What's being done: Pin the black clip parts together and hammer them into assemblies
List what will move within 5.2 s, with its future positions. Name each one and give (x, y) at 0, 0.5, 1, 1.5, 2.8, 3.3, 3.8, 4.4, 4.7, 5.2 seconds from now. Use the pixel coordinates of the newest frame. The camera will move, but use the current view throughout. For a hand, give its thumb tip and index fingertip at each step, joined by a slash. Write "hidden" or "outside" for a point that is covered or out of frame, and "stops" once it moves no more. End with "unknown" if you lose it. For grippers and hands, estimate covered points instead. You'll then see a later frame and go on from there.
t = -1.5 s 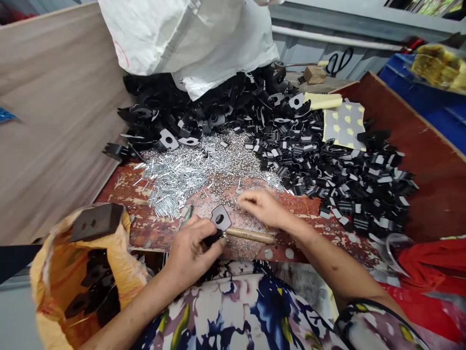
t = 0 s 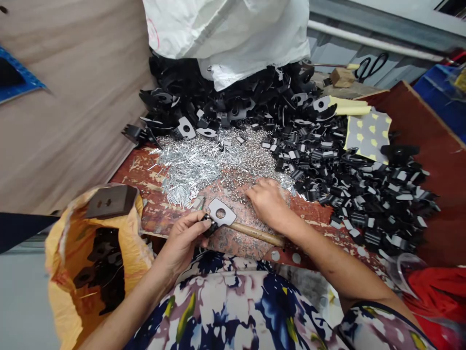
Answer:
wooden-handled hammer: (242, 228) (242, 228) hidden hidden (203, 240) (210, 236) (232, 225) stops
black clip plate with hole: (220, 214) (217, 212) (216, 204) (215, 205) (176, 240) (170, 247) hidden hidden hidden hidden
black clip plate with hole: hidden hidden hidden hidden hidden hidden hidden (213, 144) (205, 202) (193, 200)
thin metal pin: hidden (236, 200) (211, 215) (207, 219) hidden hidden hidden hidden hidden hidden
left hand: (213, 220)/(207, 230) (196, 206)/(204, 213) (206, 208)/(211, 212) (206, 209)/(211, 213) (167, 233)/(173, 248) (168, 233)/(173, 249) (95, 253)/(90, 249) (176, 206)/(186, 201) (189, 191)/(196, 193) (183, 205)/(186, 206)
right hand: (251, 197)/(246, 197) (247, 197)/(243, 200) (221, 214)/(216, 220) (220, 218)/(213, 224) (234, 246)/(218, 231) (232, 243)/(219, 228) (228, 203)/(228, 209) (226, 150)/(211, 151) (223, 182)/(205, 179) (241, 131)/(239, 130)

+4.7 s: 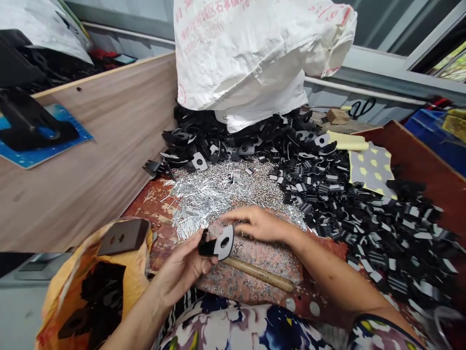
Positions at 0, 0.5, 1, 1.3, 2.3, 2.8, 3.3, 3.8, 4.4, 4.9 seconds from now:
black clip plate with hole: (219, 243) (206, 240) (233, 239) (235, 250) (243, 255) (250, 258) (246, 258) (235, 251) (232, 259) (234, 258)
small black clip lever: hidden (250, 163) (234, 249) (234, 264) (241, 267) (248, 277) (236, 266) (231, 260) (226, 271) (223, 274)
thin metal pin: hidden hidden hidden hidden hidden hidden (288, 226) (240, 269) (238, 268) (233, 268)
left hand: (204, 232)/(210, 233) (198, 247)/(199, 245) (236, 254)/(238, 257) (237, 267)/(237, 269) (245, 272)/(239, 273) (257, 280)/(242, 293) (241, 258)/(233, 269) (239, 265)/(230, 275) (227, 265)/(225, 274) (227, 257)/(229, 266)
right hand: (235, 220)/(218, 217) (250, 165)/(248, 164) (243, 241)/(234, 242) (245, 258)/(234, 259) (295, 233)/(294, 236) (274, 251)/(271, 254) (289, 230)/(281, 229) (251, 266)/(242, 266) (247, 266)/(241, 271) (244, 269)/(239, 274)

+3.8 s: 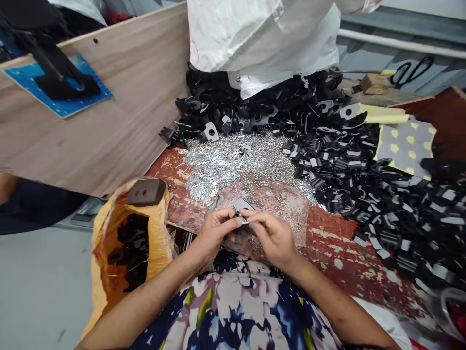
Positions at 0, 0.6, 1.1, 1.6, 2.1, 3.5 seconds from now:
wooden-handled hammer: (215, 202) (215, 202) (215, 202) (215, 202) hidden (246, 221)
black clip plate with hole: (242, 209) (239, 214) (240, 213) (237, 210) (236, 206) (198, 234)
small black clip lever: (237, 216) (232, 223) (229, 225) (230, 223) (228, 222) hidden
thin metal pin: (245, 223) (244, 221) (238, 220) (233, 220) (230, 218) hidden
left hand: (245, 220)/(236, 228) (234, 217)/(231, 225) (234, 211)/(235, 220) (232, 210)/(233, 217) (227, 210)/(232, 215) (194, 229)/(199, 243)
right hand: (256, 222)/(247, 220) (251, 220)/(246, 223) (248, 222)/(244, 226) (240, 218)/(238, 222) (237, 216)/(235, 221) (262, 239)/(256, 226)

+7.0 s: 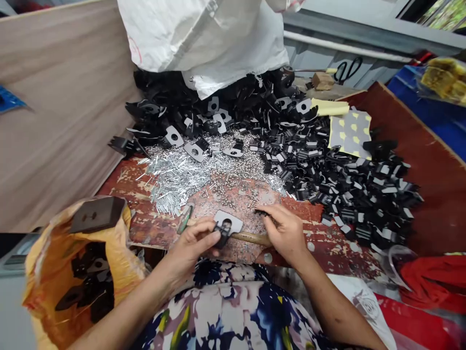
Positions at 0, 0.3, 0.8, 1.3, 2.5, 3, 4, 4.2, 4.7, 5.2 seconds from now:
wooden-handled hammer: (237, 235) (237, 235) (237, 235) (237, 235) (237, 235) (237, 235) (237, 235) (237, 235) (227, 231) (217, 227)
black clip plate with hole: (227, 225) (229, 216) (219, 217) (213, 215) (218, 213) (219, 216) (204, 212) (202, 211) (196, 210) (140, 261)
small black clip lever: (261, 212) (230, 228) (218, 228) (211, 225) (220, 224) (215, 227) (192, 226) (193, 227) hidden hidden
left hand: (223, 232)/(222, 236) (230, 229)/(233, 230) (220, 229)/(222, 233) (214, 228)/(212, 231) (220, 221)/(219, 233) (222, 230)/(214, 241) (195, 210)/(199, 220) (193, 212)/(198, 217) (189, 215)/(187, 227) (148, 263)/(155, 249)
right hand: (264, 216)/(252, 211) (239, 222)/(223, 218) (225, 229)/(210, 221) (245, 188)/(239, 186) (234, 211)/(233, 213) (232, 228)/(222, 229) (225, 213)/(210, 215) (205, 220)/(194, 224) (184, 237)/(188, 241) (207, 242)/(211, 236)

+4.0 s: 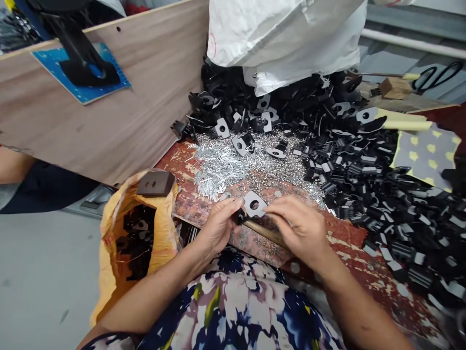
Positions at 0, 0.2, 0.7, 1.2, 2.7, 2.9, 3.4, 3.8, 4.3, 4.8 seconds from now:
wooden-handled hammer: (261, 229) (261, 229) (250, 227) (244, 226) (259, 233) stops
black clip plate with hole: (252, 205) (249, 203) (245, 202) (189, 233) (135, 229) hidden hidden hidden hidden hidden
black clip plate with hole: (275, 153) (275, 153) (275, 153) (275, 153) (275, 153) (273, 151) (242, 220) (246, 217) (259, 206) (258, 215)
small black clip lever: hidden hidden hidden hidden hidden hidden hidden (295, 142) (259, 218) (254, 229)
left hand: (245, 201)/(244, 211) (242, 202)/(242, 209) (240, 204)/(232, 215) (196, 237)/(200, 226) (134, 230)/(136, 230) (189, 230)/(190, 228) (234, 204)/(239, 210) (235, 218)/(237, 218) (263, 222)/(263, 222) (258, 231)/(257, 236)
right hand: (274, 212)/(261, 210) (254, 213)/(243, 214) (234, 223)/(233, 228) (244, 234)/(247, 229) (271, 180)/(267, 178) (276, 154)/(275, 153) (270, 195)/(259, 193) (296, 148)/(297, 138) (268, 211)/(257, 209) (263, 234)/(252, 223)

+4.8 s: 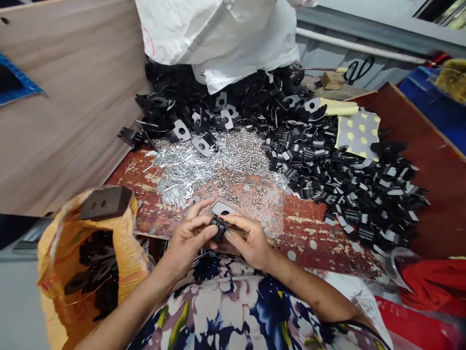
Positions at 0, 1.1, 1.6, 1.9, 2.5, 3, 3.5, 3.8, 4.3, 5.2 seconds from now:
black clip plate with hole: (222, 213) (209, 221) (204, 218) (204, 219) (204, 219) (216, 213) (212, 218) (204, 216) (186, 202) (162, 257)
small black clip lever: (218, 227) (204, 230) (198, 228) (198, 228) (202, 229) (203, 228) (203, 228) (191, 227) (176, 217) (147, 276)
left hand: (221, 229)/(222, 234) (206, 233)/(205, 235) (200, 232)/(199, 234) (200, 232)/(200, 235) (206, 233)/(204, 236) (222, 223)/(213, 239) (208, 225)/(200, 236) (189, 214)/(196, 222) (170, 204)/(176, 211) (139, 264)/(146, 264)
right hand: (228, 230)/(216, 222) (264, 192)/(261, 191) (267, 185)/(265, 185) (261, 182)/(256, 182) (252, 190)/(249, 194) (231, 231)/(217, 215) (254, 209)/(250, 213) (247, 208)/(230, 210) (234, 220)/(222, 224) (240, 233)/(232, 233)

